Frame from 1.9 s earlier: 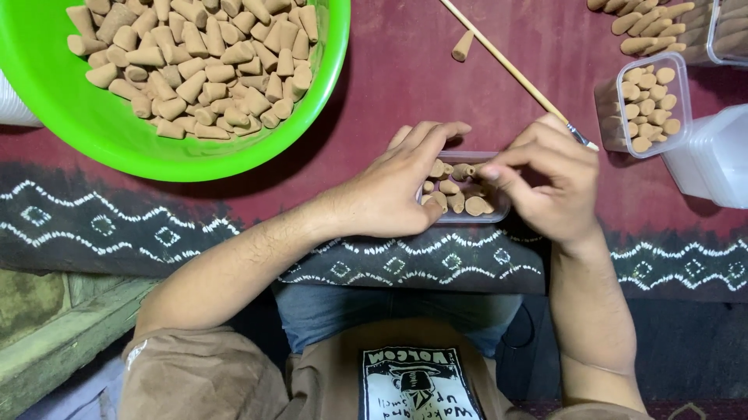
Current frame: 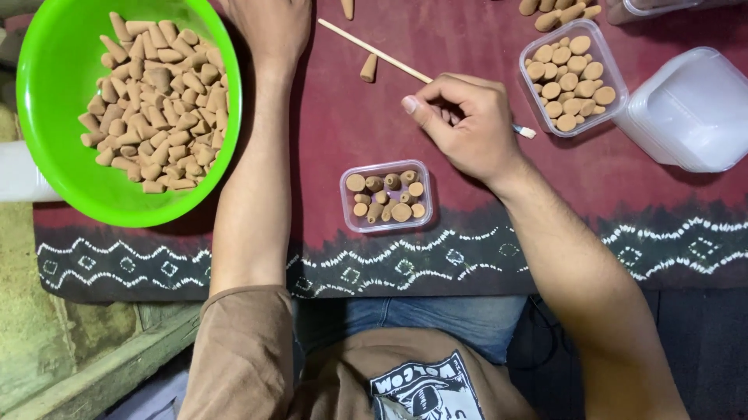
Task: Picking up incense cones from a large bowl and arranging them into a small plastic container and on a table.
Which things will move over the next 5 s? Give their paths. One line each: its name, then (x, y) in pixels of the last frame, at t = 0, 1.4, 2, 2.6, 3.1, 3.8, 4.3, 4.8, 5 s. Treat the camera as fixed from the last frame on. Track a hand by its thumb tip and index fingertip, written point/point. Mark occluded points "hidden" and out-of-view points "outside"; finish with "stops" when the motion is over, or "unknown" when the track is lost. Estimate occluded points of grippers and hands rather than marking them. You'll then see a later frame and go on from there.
tan incense cone: (369, 68) (369, 68) (374, 70) (276, 91) stops
left hand: outside/(273, 2) (351, 74)/(335, 95) (371, 73)/(362, 70) (368, 157)/(360, 146) (291, 115)/(299, 112) (289, 117)/(295, 111) stops
right hand: (406, 99)/(416, 113) (399, 107)/(400, 107) (397, 108)/(401, 110) (366, 162)/(369, 148) (341, 206)/(350, 202) (347, 220)/(353, 210) (349, 205)/(354, 196) (351, 204)/(347, 197) (348, 207)/(348, 189)

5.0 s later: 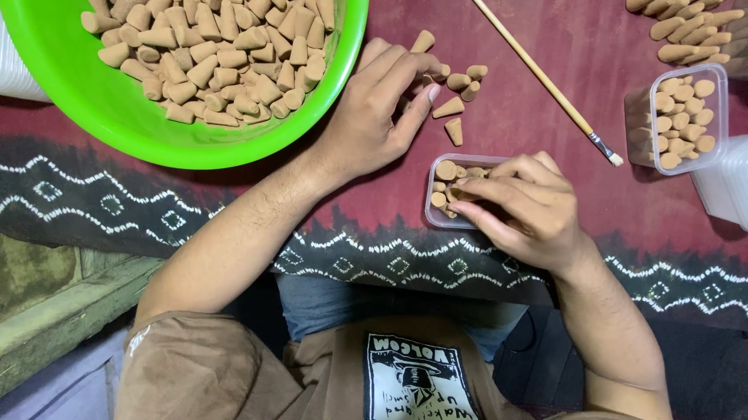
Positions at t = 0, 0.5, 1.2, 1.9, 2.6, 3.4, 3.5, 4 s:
tan incense cone: hidden hidden hidden hidden (449, 106) (507, 181) (517, 179) (522, 173)
left hand: (437, 86)/(440, 74) (433, 81)/(436, 66) (433, 87)/(442, 53) (432, 76)/(443, 62) (462, 130)/(464, 96) (481, 160)/(491, 143) (471, 139)/(479, 122) (451, 93)/(455, 72)
right hand: (449, 202)/(462, 184) (452, 198)/(466, 172) (525, 141)/(534, 134) (530, 136)/(534, 132) (523, 149)/(531, 143) (507, 184)/(516, 179) (513, 187)/(528, 175) (524, 172)/(537, 154)

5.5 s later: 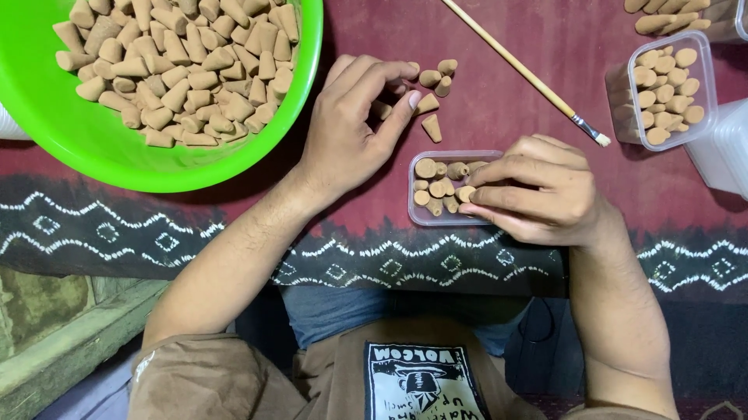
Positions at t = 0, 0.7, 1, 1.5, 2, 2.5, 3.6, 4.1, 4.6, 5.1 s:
tan incense cone: (427, 104) (427, 104) (427, 104) (427, 104) (424, 104) (459, 148) (476, 184) (471, 179) (476, 179) (480, 180)
left hand: (417, 95)/(414, 74) (416, 92)/(413, 73) (395, 81)/(400, 64) (421, 110)/(419, 91) (424, 116)/(399, 100) (446, 146)/(445, 140) (438, 130)/(436, 122) (419, 104)/(420, 94) (406, 105)/(409, 61) (408, 98)/(409, 77)
right hand: (458, 206)/(472, 197) (460, 205)/(470, 197) (454, 208)/(463, 200) (471, 212)/(473, 204) (517, 152)/(548, 113) (479, 164)/(481, 152) (469, 194)/(482, 190) (471, 197)/(477, 187) (478, 193)/(487, 174) (494, 163)/(501, 153)

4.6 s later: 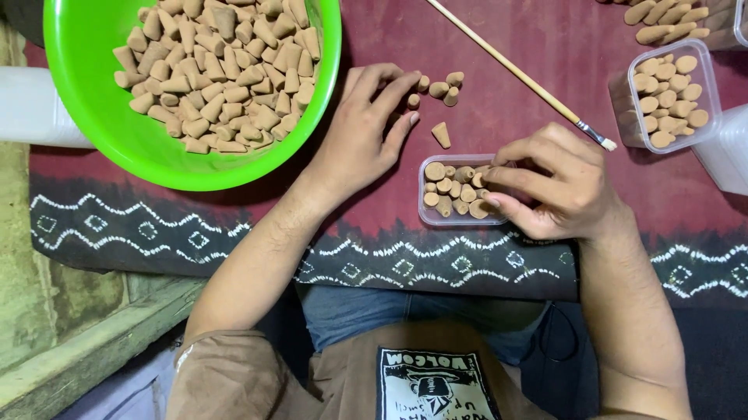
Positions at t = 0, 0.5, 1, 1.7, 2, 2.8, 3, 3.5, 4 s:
left hand: (415, 114)/(417, 75) (415, 107)/(416, 88) (465, 186)/(462, 176) (468, 198)/(465, 193) (467, 212)/(462, 205) (463, 242)/(460, 203) (459, 248)/(473, 200) (424, 120)/(426, 79) (425, 112)/(438, 90)
right hand: (482, 193)/(490, 176) (495, 165)/(502, 155) (498, 159)/(494, 159) (500, 160)/(498, 162) (500, 160)/(497, 162) (497, 162)/(493, 164) (506, 165)/(508, 149) (518, 124)/(543, 75) (508, 123)/(504, 106)

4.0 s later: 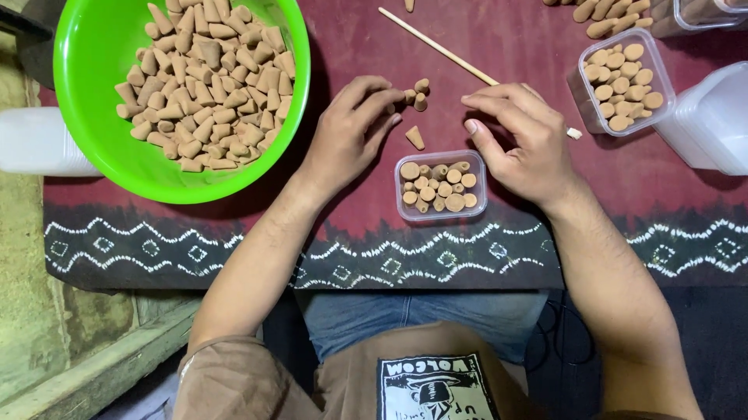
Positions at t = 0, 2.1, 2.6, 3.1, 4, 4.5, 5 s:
tan incense cone: hidden hidden hidden hidden (435, 129) (447, 112) (495, 77)
left hand: (397, 115)/(405, 93) (378, 98)/(373, 77) (376, 98)/(370, 72) (382, 109)/(378, 82) (424, 145)/(426, 112) (399, 118)/(400, 100) (427, 240)/(415, 177)

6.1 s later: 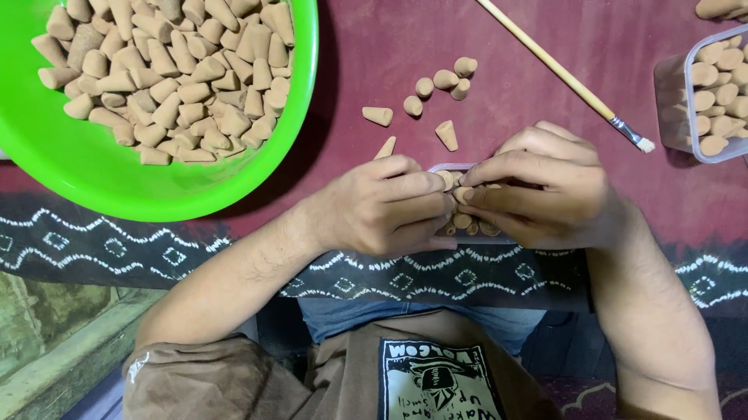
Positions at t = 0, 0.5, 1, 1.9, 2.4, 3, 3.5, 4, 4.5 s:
tan incense cone: (446, 135) (446, 135) (446, 135) (446, 135) (444, 142) (461, 132) (477, 123) (470, 183) (467, 188)
tan incense cone: (424, 86) (424, 86) (424, 86) (430, 107) (432, 113) (427, 122) stops
left hand: (464, 241)/(431, 222) (463, 254)/(436, 225) (434, 199)/(425, 185) (427, 136)/(433, 114) (416, 133)/(443, 105) (426, 132)/(432, 117) stops
right hand: (462, 199)/(469, 197) (466, 220)/(467, 208) (468, 215)/(470, 207) (496, 139)/(467, 135) (467, 162)/(444, 137) (467, 167)/(445, 167) (491, 136)/(484, 132) (474, 202)/(482, 205) (465, 211)/(469, 205)

